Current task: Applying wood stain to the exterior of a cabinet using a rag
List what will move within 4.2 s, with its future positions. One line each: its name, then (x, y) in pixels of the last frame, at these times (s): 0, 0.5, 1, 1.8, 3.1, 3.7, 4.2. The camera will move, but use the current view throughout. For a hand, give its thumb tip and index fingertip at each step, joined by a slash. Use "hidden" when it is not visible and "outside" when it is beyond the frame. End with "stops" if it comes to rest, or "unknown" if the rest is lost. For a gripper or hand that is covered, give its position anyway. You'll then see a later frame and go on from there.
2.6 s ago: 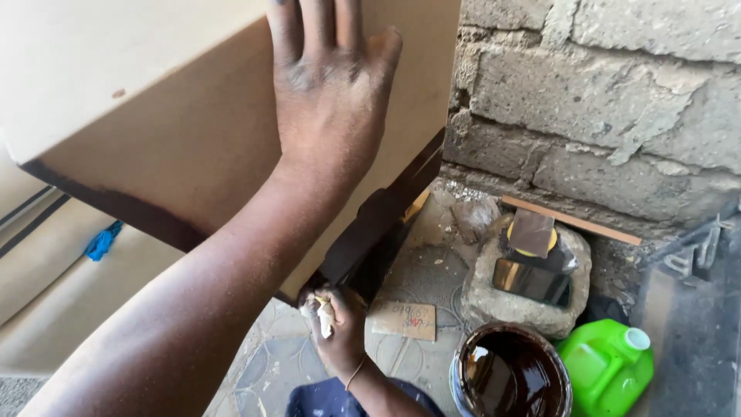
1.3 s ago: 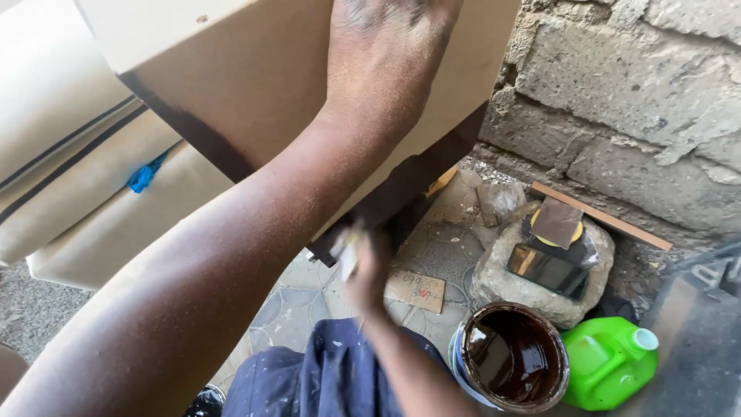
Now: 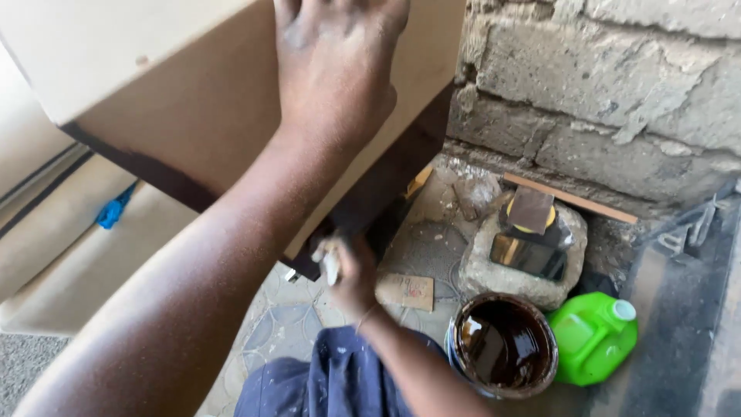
stain-soaked white rag pad: (329, 259) (299, 266) (383, 156) (486, 328) (489, 341) (416, 301) (315, 210)
right hand: (326, 252)/(320, 255) (287, 250)/(294, 249) (364, 157)/(378, 146) (482, 328)/(488, 318) (486, 332)/(487, 335) (425, 303)/(419, 292) (316, 209)/(318, 208)

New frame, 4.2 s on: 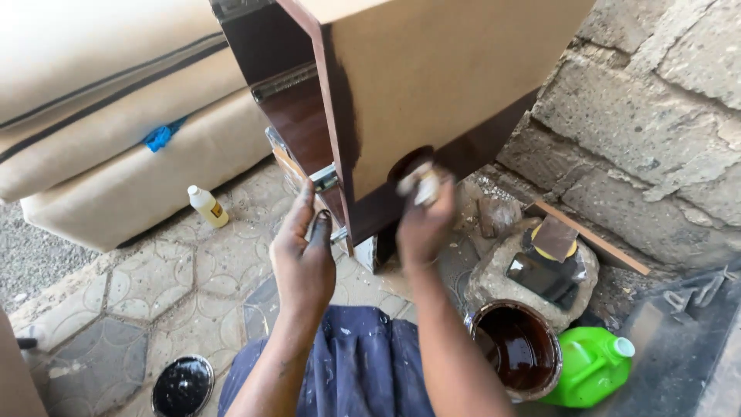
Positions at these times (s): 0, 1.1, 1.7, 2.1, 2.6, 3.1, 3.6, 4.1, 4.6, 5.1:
stain-soaked white rag pad: (419, 180) (360, 234) (320, 257) (380, 200) (374, 195) (361, 221) (355, 256) (511, 330) (496, 339) (506, 346)
metal drawer slide rail: (323, 178) hidden hidden hidden hidden hidden hidden hidden hidden (339, 176)
left hand: (320, 217)/(308, 179) (337, 190)/(347, 162) (319, 195)/(347, 165) (324, 190)/(357, 167) (313, 198)/(360, 171) (303, 202)/(347, 178) (297, 205)/(323, 160) (409, 305)/(425, 293) (460, 327)/(474, 317) (446, 311)/(460, 302)
right hand: (419, 179)/(423, 178) (363, 228)/(358, 224) (321, 249)/(316, 251) (373, 192)/(378, 192) (370, 183)/(371, 184) (360, 216)/(362, 221) (354, 257)/(352, 245) (505, 327)/(513, 317) (506, 338)/(503, 341) (507, 334)/(511, 340)

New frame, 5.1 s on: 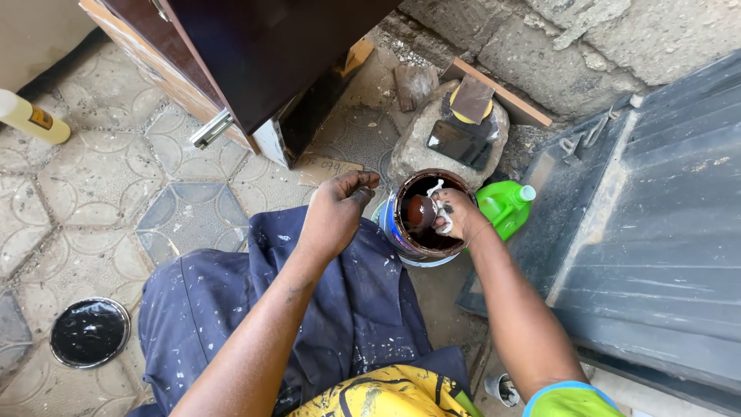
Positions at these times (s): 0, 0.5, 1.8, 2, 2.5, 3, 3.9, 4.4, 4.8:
stain-soaked white rag pad: (430, 212) (426, 216) outside outside outside (278, 6) outside outside (191, 6)
left hand: (365, 191)/(379, 177) (365, 189)/(378, 176) outside outside unknown
right hand: (429, 201)/(433, 206) (420, 209)/(424, 211) outside outside outside outside/(296, 7) outside outside outside

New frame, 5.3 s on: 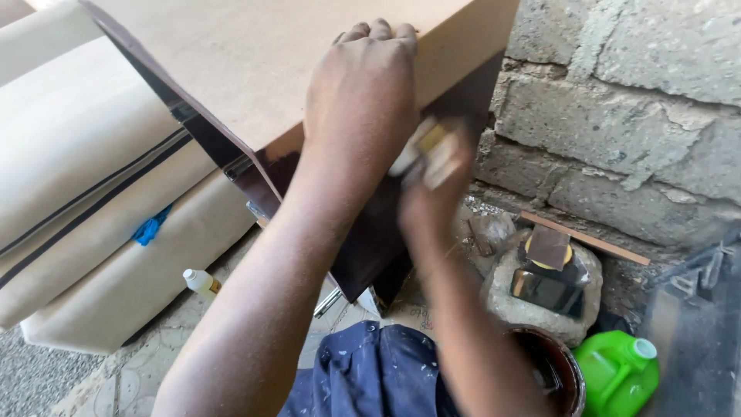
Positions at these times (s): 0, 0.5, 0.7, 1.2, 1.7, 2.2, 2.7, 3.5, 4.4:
stain-soaked white rag pad: (426, 151) (531, 50) (406, 168) (492, 329) (516, 367) (513, 367) (525, 379) (507, 335) (440, 106)
left hand: (383, 77)/(400, 47) (379, 84)/(401, 51) (402, 77)/(399, 70) (447, 220)/(442, 222) (491, 357)/(494, 362) (478, 355)/(485, 361) (481, 368)/(478, 367) (455, 311)/(461, 312) (354, 60)/(373, 52)
right hand: (424, 164)/(442, 127) (525, 44)/(532, 41) (411, 153)/(409, 154) (481, 325)/(500, 312) (519, 364)/(517, 358) (519, 360)/(519, 362) (520, 370)/(521, 374) (511, 318)/(515, 327) (427, 101)/(459, 82)

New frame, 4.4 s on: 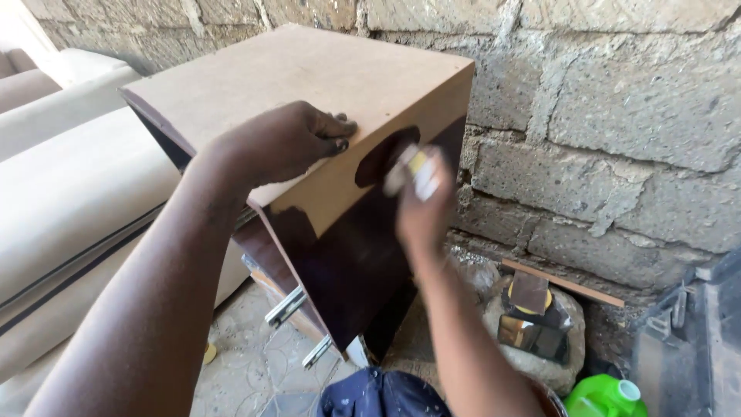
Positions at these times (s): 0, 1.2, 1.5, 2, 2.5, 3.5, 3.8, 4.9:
stain-soaked white rag pad: (411, 170) (426, 163) (391, 188) (373, 187) (375, 190) (328, 224) (358, 188) outside
left hand: (344, 140)/(358, 134) (350, 147)/(360, 133) (360, 127)/(350, 149) (356, 130)/(343, 161) (348, 139)/(331, 165) (330, 139)/(346, 114) (324, 121)/(345, 131) (462, 393)/(475, 400)
right hand: (401, 166)/(424, 153) (418, 162)/(444, 151) (407, 170)/(387, 175) (371, 179)/(367, 166) (369, 182)/(367, 169) (314, 217)/(314, 215) (304, 210)/(300, 210) outside/(512, 412)

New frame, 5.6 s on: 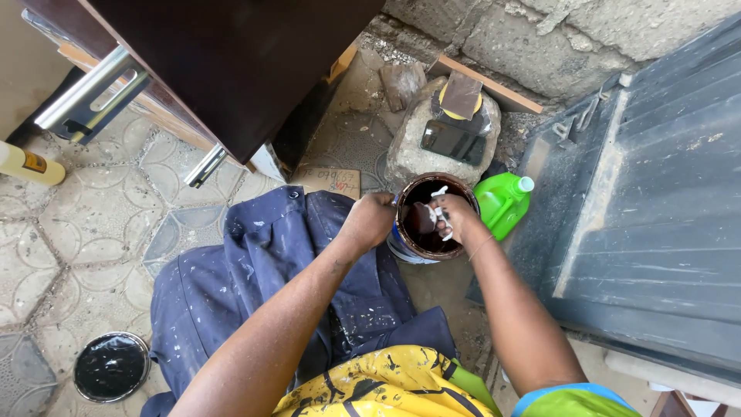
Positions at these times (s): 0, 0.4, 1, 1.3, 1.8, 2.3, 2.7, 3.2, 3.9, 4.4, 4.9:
stain-soaked white rag pad: (432, 217) (426, 220) (431, 201) (417, 153) outside outside hidden outside outside outside hidden
left hand: (391, 208)/(397, 209) (388, 219)/(392, 217) (391, 209)/(399, 210) (400, 164)/(412, 179) unknown
right hand: (430, 205)/(430, 208) (423, 212)/(425, 217) (427, 184)/(435, 193) (428, 139)/(427, 140) outside unknown

